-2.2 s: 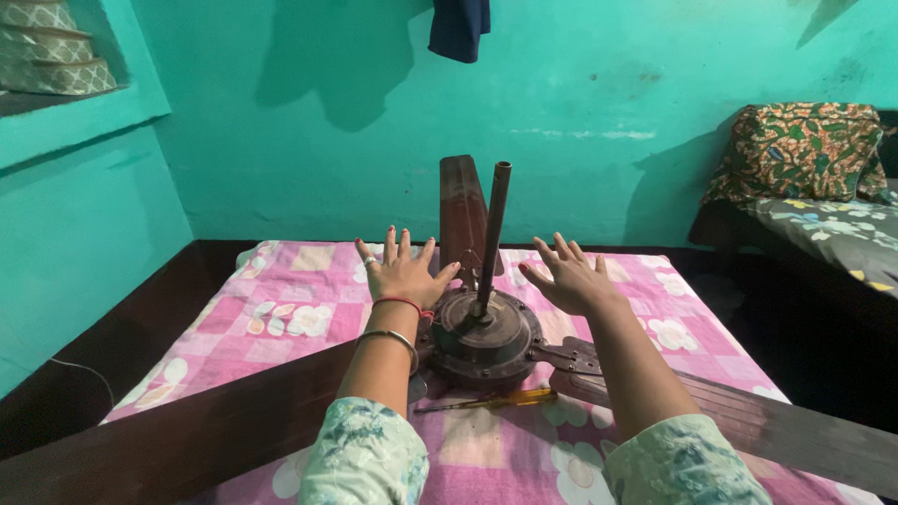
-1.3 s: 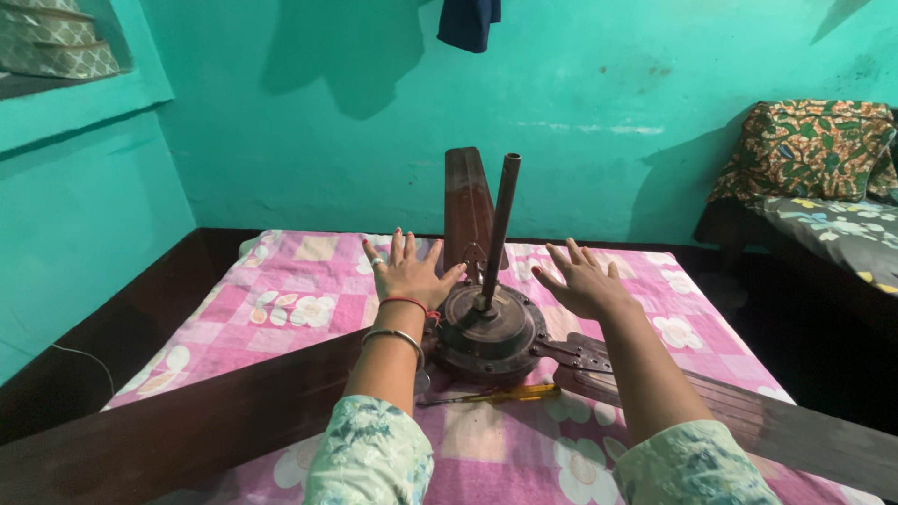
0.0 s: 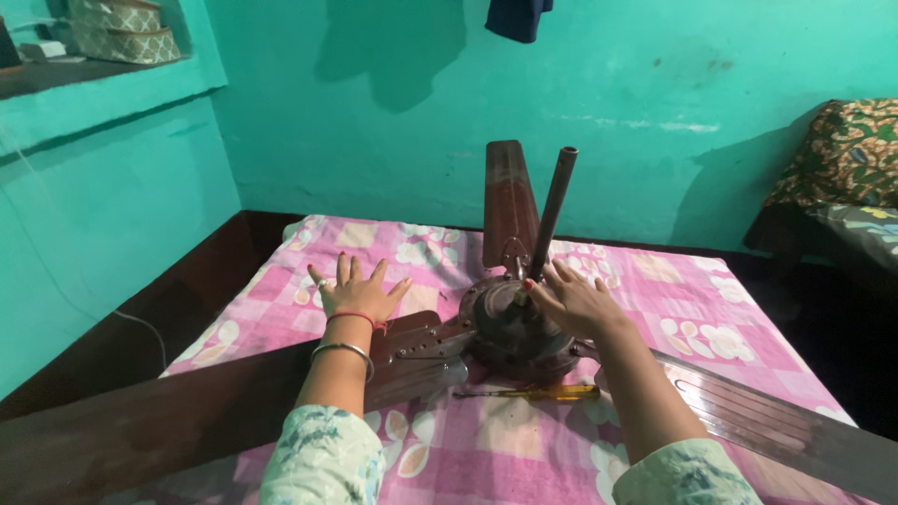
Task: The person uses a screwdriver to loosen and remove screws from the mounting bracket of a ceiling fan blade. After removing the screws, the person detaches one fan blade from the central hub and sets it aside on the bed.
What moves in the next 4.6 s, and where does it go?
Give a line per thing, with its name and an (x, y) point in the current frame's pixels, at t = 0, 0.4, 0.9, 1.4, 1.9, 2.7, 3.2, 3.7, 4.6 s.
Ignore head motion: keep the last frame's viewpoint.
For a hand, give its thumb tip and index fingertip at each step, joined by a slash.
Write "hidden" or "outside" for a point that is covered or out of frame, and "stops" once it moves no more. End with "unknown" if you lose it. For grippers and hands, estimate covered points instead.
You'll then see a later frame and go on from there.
left hand: (410, 284)/(383, 259) (494, 274)/(466, 247) (515, 255)/(490, 234) (397, 270)/(463, 239) (446, 212)/(473, 202) (532, 330)/(497, 290) (535, 351)/(533, 328) (528, 343)/(531, 331) (523, 338)/(526, 332)
right hand: (531, 288)/(542, 261) (603, 284)/(616, 262) (626, 270)/(625, 265) (691, 320)/(617, 265) (654, 230)/(607, 226) (537, 347)/(571, 287) (539, 399)/(542, 389) (530, 419)/(528, 405) (532, 407)/(532, 390)

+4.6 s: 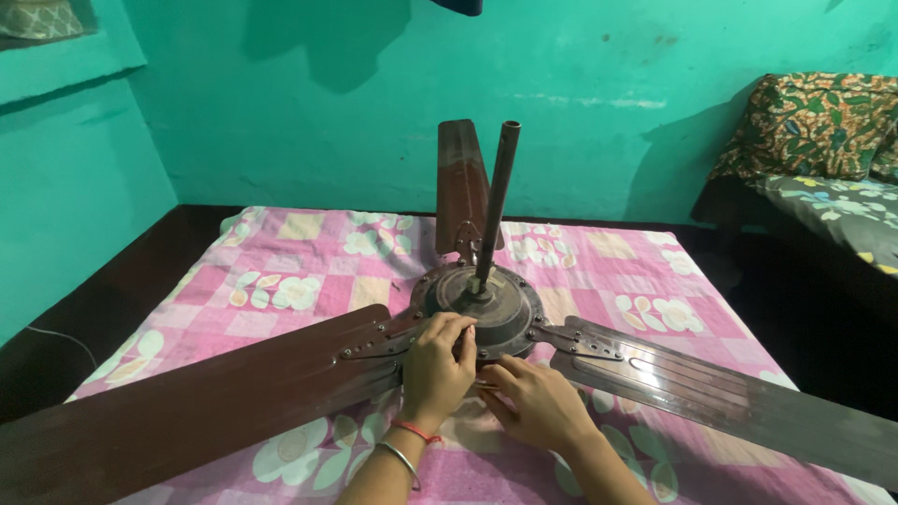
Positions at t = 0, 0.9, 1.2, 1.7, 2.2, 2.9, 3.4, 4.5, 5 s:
yellow-handled screwdriver: (485, 386) (548, 359) (552, 350) (471, 285) (425, 291) (341, 303) (389, 296) (453, 306) (455, 300)
left hand: (470, 329)/(472, 322) (516, 362)/(497, 366) (522, 383)/(507, 367) (460, 313)/(451, 302) (404, 302)/(380, 289) (296, 294)/(249, 286) (376, 303)/(326, 283) (451, 321)/(445, 313) (449, 320)/(445, 297)
right hand: (483, 399)/(482, 382) (545, 350)/(535, 343) (567, 336)/(556, 332) (509, 355)/(513, 332) (504, 371)/(509, 316) (477, 384)/(473, 333) (484, 382)/(485, 322) (502, 320)/(527, 276) (503, 318)/(525, 280)

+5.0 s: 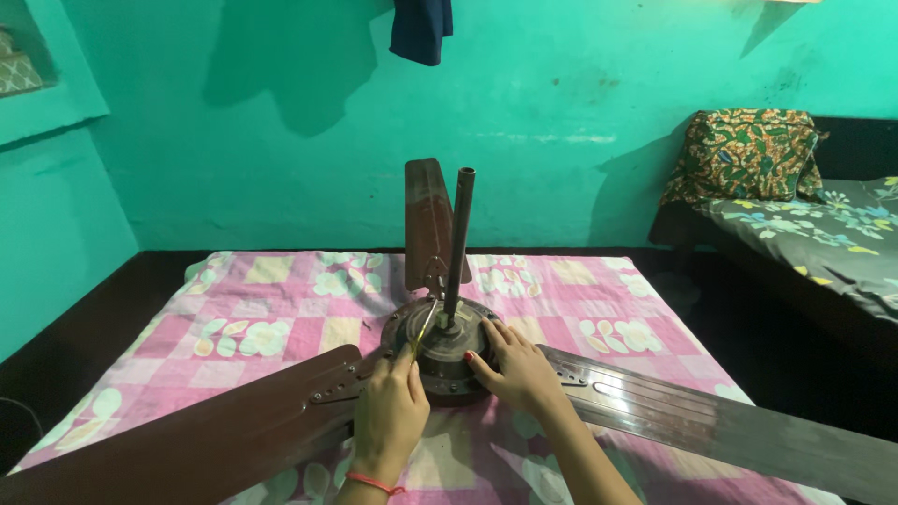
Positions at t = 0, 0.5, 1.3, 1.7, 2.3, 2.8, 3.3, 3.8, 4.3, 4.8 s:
yellow-handled screwdriver: (420, 341) (420, 301) (482, 313) (463, 326) (423, 318) (349, 289) (383, 277) (410, 319) (503, 334) (526, 269)
left hand: (414, 362)/(410, 338) (414, 363)/(390, 322) (492, 344)/(484, 318) (475, 350)/(462, 319) (433, 348)/(420, 311) (380, 314)/(357, 287) (393, 307)/(381, 279) (423, 334)/(406, 303) (500, 394)/(486, 342) (488, 394)/(470, 354)
right hand: (469, 356)/(490, 316) (502, 335)/(509, 319) (513, 337)/(512, 333) (506, 342)/(505, 335) (451, 398)/(492, 319) (452, 401)/(492, 323) (451, 400)/(490, 320) (457, 385)/(478, 323) (507, 344)/(498, 336) (526, 271)/(526, 259)

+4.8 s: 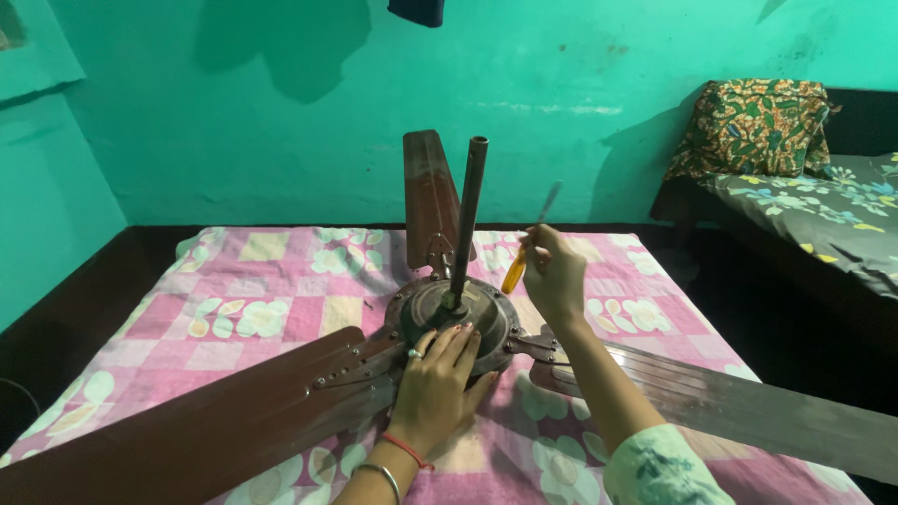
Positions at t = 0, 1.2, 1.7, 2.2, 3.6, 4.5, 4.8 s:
yellow-handled screwdriver: (529, 244) (492, 290) (472, 253) (518, 266) (515, 277) stops
left hand: (492, 374)/(472, 333) (478, 290)/(477, 283) (493, 231)/(485, 179) (529, 254)/(519, 190) (528, 270)/(527, 202) (532, 266)/(531, 200) (529, 259)/(530, 203)
right hand: (528, 247)/(529, 234) (524, 312)/(514, 309) (494, 371)/(505, 310) (496, 377)/(508, 315) (494, 373)/(505, 327) stops

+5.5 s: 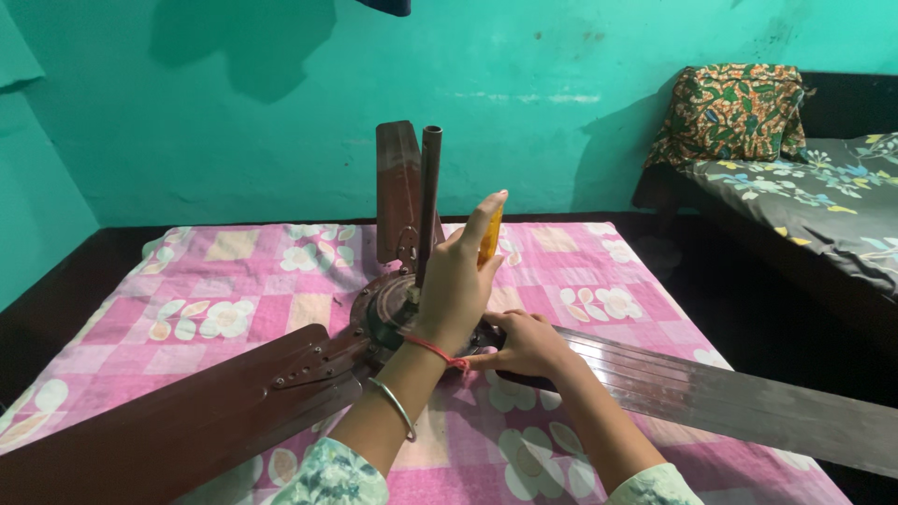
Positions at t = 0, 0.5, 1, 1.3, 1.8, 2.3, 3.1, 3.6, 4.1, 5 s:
left hand: (511, 254)/(501, 191) (494, 254)/(478, 187) (510, 253)/(501, 193) (513, 253)/(505, 195) (506, 248)/(500, 191) (507, 254)/(498, 196) (506, 236)/(498, 182) (502, 237)/(497, 188) (504, 233)/(501, 192) (511, 233)/(504, 190)
right hand: (467, 371)/(479, 315) (466, 370)/(478, 305) (465, 370)/(479, 315) (466, 369)/(478, 315) (465, 369)/(481, 313) (464, 369)/(475, 315) (464, 368)/(476, 312) (506, 393)/(503, 320) (492, 365)/(498, 324) (490, 351)/(495, 323)

